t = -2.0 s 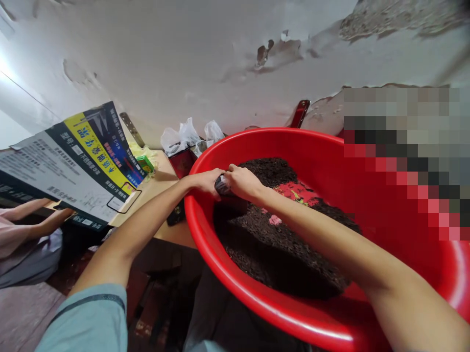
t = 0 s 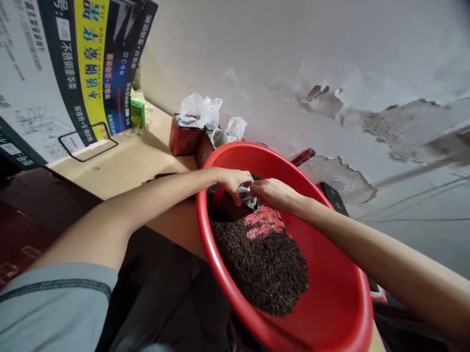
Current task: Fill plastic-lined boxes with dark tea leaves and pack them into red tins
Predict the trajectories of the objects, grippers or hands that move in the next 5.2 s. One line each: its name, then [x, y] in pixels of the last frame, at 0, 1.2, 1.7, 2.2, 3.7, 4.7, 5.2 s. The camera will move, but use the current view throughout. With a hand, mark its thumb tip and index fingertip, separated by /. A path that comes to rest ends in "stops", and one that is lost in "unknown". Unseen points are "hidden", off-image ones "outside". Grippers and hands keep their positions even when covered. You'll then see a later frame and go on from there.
red tea tin with plastic liner: [232, 202] [246, 206] [237, 205] [237, 205] [239, 207] outside outside
black tin lid: [164, 177] hidden [173, 186] [254, 174] [254, 198] hidden hidden
left hand: [238, 204]/[250, 193] [242, 205]/[248, 206] [165, 202]/[168, 180] [225, 181]/[244, 153] [240, 211]/[258, 184] unknown
right hand: [254, 194]/[254, 198] [251, 213]/[248, 207] [249, 213]/[247, 207] [250, 211]/[246, 208] [247, 219]/[248, 192] outside/[461, 183] unknown

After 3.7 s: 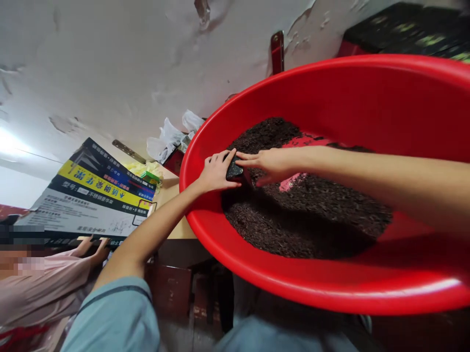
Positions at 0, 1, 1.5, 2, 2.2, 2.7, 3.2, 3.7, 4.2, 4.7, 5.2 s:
red tea tin with plastic liner: [238, 183] [123, 215] hidden hidden hidden outside outside stops
black tin lid: [234, 168] hidden hidden hidden hidden outside outside stops
red tea tin with plastic liner: [171, 156] [171, 156] [171, 156] [171, 156] [171, 156] [171, 156] [171, 156] [171, 156] [171, 156] [171, 165] [145, 136]

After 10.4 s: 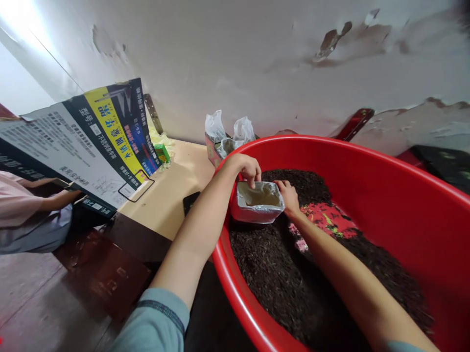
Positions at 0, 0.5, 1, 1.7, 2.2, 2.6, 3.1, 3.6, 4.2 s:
left hand: [255, 195]/[258, 188] [267, 167]/[255, 174] [261, 162]/[256, 166] [264, 173]/[258, 169] [261, 165]/[256, 167] [262, 168]/[256, 170] [263, 172]/[258, 174] [260, 170]/[255, 171] [259, 166]/[258, 167]
right hand: [272, 190]/[271, 182] [283, 169]/[290, 158] [257, 187]/[254, 169] [257, 192]/[251, 183] [284, 199]/[293, 177] [269, 212]/[276, 186] [273, 187]/[277, 175] [284, 179]/[294, 165] [259, 196]/[257, 173]

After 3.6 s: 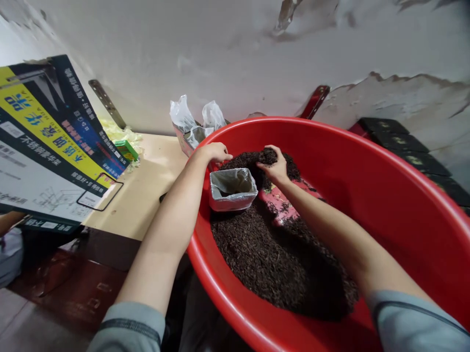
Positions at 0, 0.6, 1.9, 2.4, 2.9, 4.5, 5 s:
right hand: [256, 163]/[264, 149] [230, 185]/[226, 161] [285, 155]/[290, 161] [263, 161]/[270, 158] [260, 141]/[260, 145] [265, 174]/[269, 167] [265, 174]/[269, 168]

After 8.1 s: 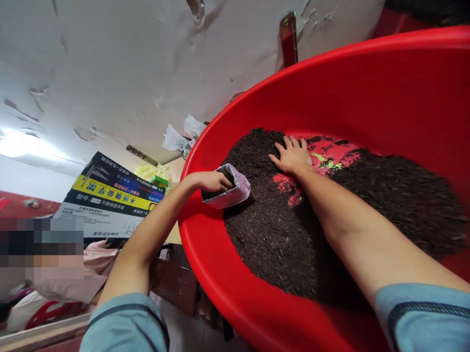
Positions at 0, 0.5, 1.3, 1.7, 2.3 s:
left hand: [222, 194]/[228, 199] [218, 168]/[223, 171] [212, 141]/[218, 141] [216, 146]/[223, 145] [212, 150]/[219, 149]
right hand: [269, 154]/[275, 143] [271, 152]/[277, 141] [252, 167]/[258, 144] [253, 164]/[255, 149] [226, 152]/[230, 137]

